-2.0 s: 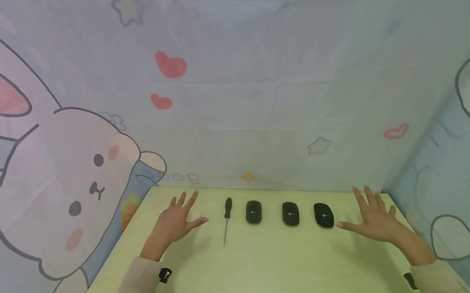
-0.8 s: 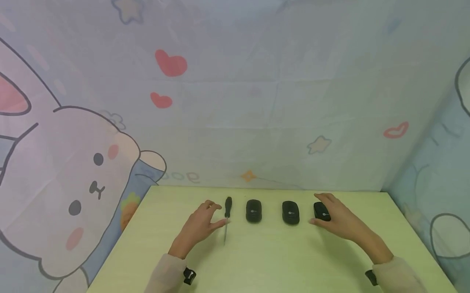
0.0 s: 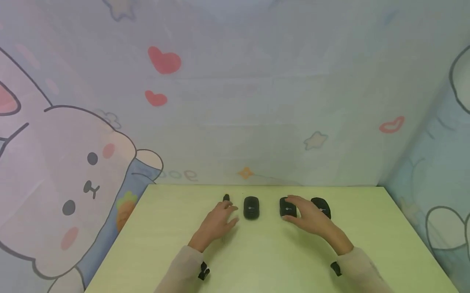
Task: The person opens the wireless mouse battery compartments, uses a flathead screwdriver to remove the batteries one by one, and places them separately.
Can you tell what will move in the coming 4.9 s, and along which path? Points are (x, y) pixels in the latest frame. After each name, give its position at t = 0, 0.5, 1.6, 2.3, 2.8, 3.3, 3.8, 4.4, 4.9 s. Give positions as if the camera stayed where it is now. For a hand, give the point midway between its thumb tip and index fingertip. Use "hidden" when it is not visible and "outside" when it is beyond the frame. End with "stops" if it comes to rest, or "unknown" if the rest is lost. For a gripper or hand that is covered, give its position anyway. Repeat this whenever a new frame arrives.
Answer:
black wireless mouse: (251, 208) (251, 208) (251, 208) (251, 208) (251, 208) (250, 208) (253, 208) (255, 219) (255, 228)
left hand: (236, 210) (242, 212) (247, 208) (247, 207) (248, 207) (247, 206) (248, 205) (252, 207) (253, 211)
right hand: (280, 204) (268, 206) (254, 209) (253, 208) (251, 209) (250, 208) (251, 205) (254, 206) (256, 212)

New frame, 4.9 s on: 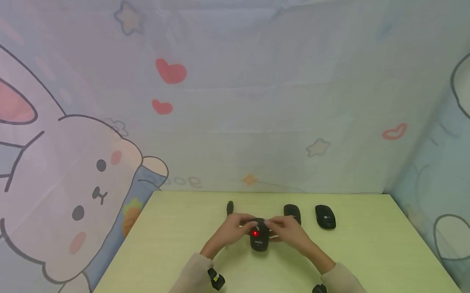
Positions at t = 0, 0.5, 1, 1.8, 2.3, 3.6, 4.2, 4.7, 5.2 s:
black wireless mouse: (259, 234) (260, 241) (262, 241) (264, 242) (265, 242) stops
black battery cover: (261, 223) (263, 228) (264, 228) (266, 229) stops
left hand: (256, 218) (257, 223) (257, 222) (260, 227) (264, 230) (268, 232) (269, 231) (260, 222) (258, 221)
right hand: (260, 219) (260, 228) (262, 234) (264, 235) (265, 235) stops

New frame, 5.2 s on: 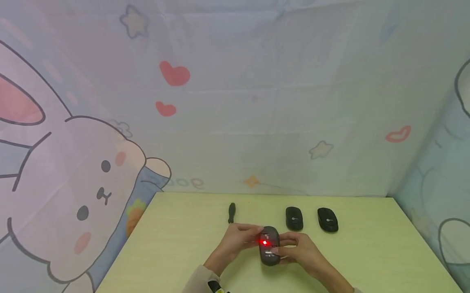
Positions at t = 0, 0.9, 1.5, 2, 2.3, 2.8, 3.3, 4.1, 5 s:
black wireless mouse: (269, 246) (271, 247) (271, 249) (271, 250) (271, 250) (269, 253) (269, 253) (273, 254) (274, 255)
black battery cover: (271, 231) (272, 233) (271, 232) (269, 227) (268, 228) (264, 226) (253, 221) (230, 210) (213, 207)
left hand: (260, 223) (263, 226) (262, 225) (260, 222) (258, 221) (254, 220) (244, 214) (223, 205) (208, 202)

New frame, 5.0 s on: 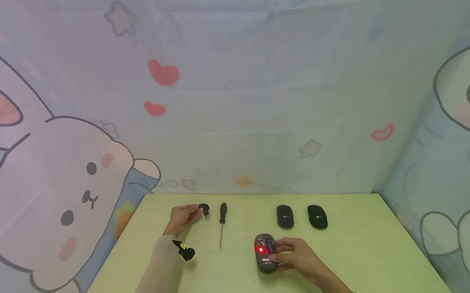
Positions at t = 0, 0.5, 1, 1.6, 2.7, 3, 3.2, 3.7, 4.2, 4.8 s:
left hand: (199, 203) (198, 201) (200, 201) (201, 202) (211, 199) (215, 200) (218, 200) (223, 203) stops

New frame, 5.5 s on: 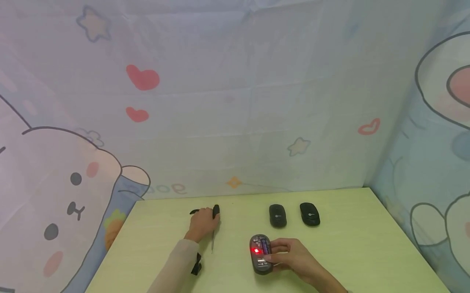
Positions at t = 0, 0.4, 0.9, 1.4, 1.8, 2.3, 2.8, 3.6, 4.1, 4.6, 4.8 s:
black and yellow screwdriver: (215, 221) (217, 216) (215, 211) (220, 206) (224, 203) (229, 204) (235, 200) (243, 202) (250, 213) (253, 217) (253, 220)
left hand: (215, 214) (215, 213) (217, 200) (220, 192) (224, 189) (230, 187) (235, 185) (242, 186) (249, 199) (253, 206) (253, 208)

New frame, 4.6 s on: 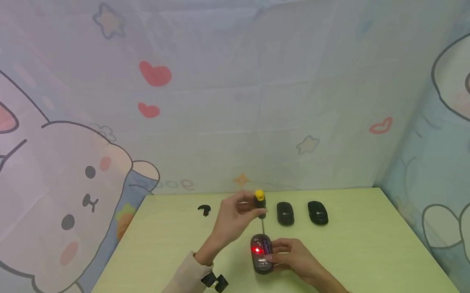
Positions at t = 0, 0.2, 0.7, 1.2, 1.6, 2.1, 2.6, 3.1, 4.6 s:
black and yellow screwdriver: (261, 214) (261, 217) (262, 218) (263, 220) (265, 224) (268, 229) (266, 226) (267, 220) (252, 207)
purple battery: (266, 246) (266, 246) (266, 246) (267, 246) (267, 245) (267, 246) (269, 248) (268, 249) (268, 255)
left hand: (261, 203) (261, 205) (261, 208) (262, 211) (264, 216) (267, 223) (264, 219) (265, 213) (249, 196)

